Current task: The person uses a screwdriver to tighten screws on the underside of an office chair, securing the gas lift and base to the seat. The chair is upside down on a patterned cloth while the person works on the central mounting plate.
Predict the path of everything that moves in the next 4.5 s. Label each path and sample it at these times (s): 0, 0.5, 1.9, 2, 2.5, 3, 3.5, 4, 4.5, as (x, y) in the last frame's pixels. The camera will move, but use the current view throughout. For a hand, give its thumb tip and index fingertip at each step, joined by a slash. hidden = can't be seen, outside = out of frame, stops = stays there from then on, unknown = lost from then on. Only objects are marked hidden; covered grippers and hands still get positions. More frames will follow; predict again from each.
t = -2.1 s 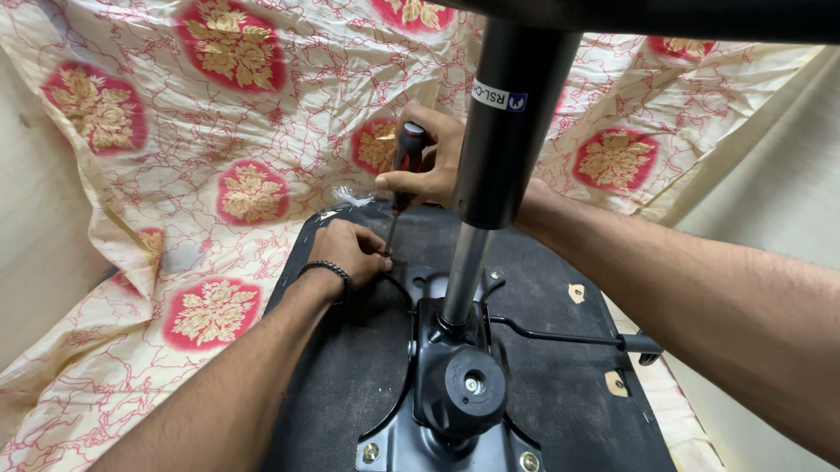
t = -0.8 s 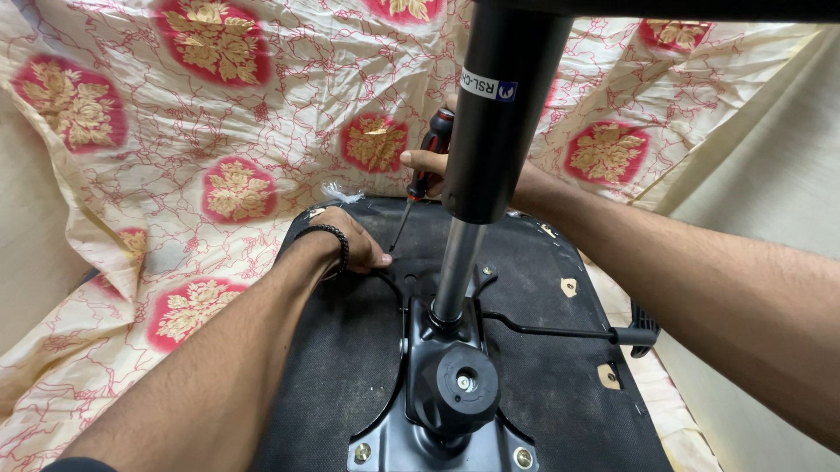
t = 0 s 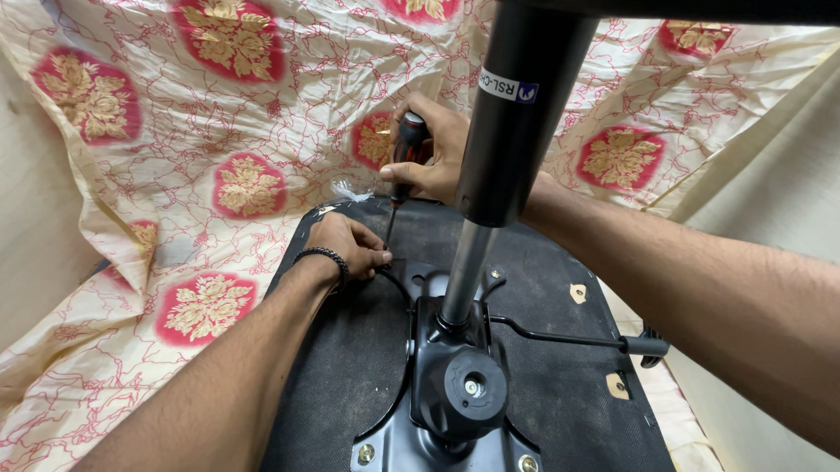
red and black screwdriver: (403, 170) (393, 169) (385, 168) (384, 167) (366, 173) (349, 179) (367, 175) (357, 178) (368, 169)
right hand: (387, 176)/(403, 146) (369, 173)/(394, 131) (367, 162)/(378, 122) (368, 163)/(377, 123) (350, 175)/(340, 132) (331, 192)/(321, 127) (345, 182)/(347, 131) (327, 192)/(336, 140) (348, 169)/(369, 168)

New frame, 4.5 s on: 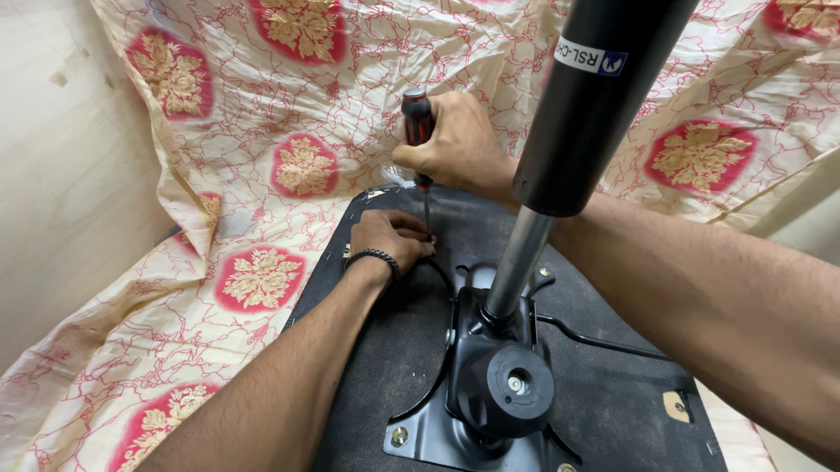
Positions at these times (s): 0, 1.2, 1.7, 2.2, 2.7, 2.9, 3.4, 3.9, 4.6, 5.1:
red and black screwdriver: (421, 155) (398, 166) (406, 155) (404, 160) (408, 156) (400, 160) (405, 161) (403, 156) (396, 161) (406, 158)
left hand: (429, 249)/(425, 232) (423, 234)/(432, 233) (429, 239)/(431, 230) (429, 251)/(430, 236) (435, 232)/(426, 223) (430, 231)/(426, 228) (437, 229)/(422, 234) (433, 227)/(420, 225) (428, 237)/(431, 227) (434, 224)/(425, 220)
right hand: (401, 153)/(422, 153) (388, 179)/(366, 95) (389, 174)/(380, 91) (387, 184)/(376, 104) (390, 169)/(392, 99) (391, 161)/(366, 93) (391, 160)/(379, 90) (396, 167)/(367, 84) (367, 175)/(355, 98) (387, 162)/(375, 105)

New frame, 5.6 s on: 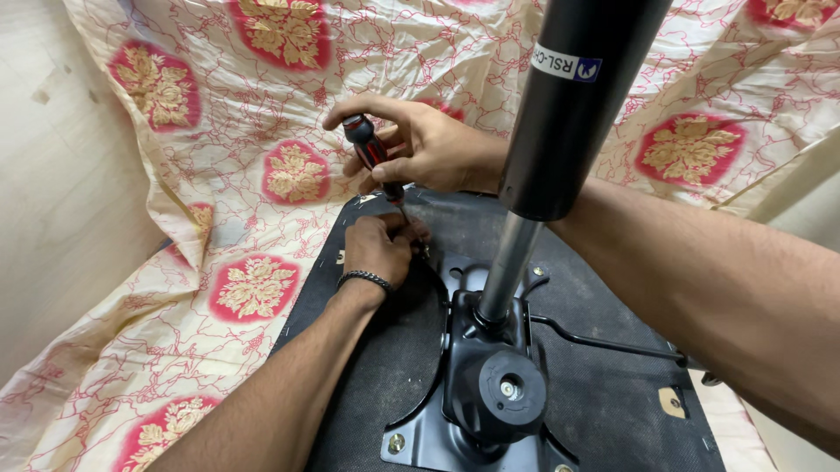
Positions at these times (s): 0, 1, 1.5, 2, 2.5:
red and black screwdriver: (382, 172) (404, 173) (376, 179) (389, 172) (381, 175)
right hand: (373, 183)/(330, 119) (374, 176)/(364, 106) (360, 186)/(322, 127) (367, 174)/(356, 106) (358, 188)/(337, 112)

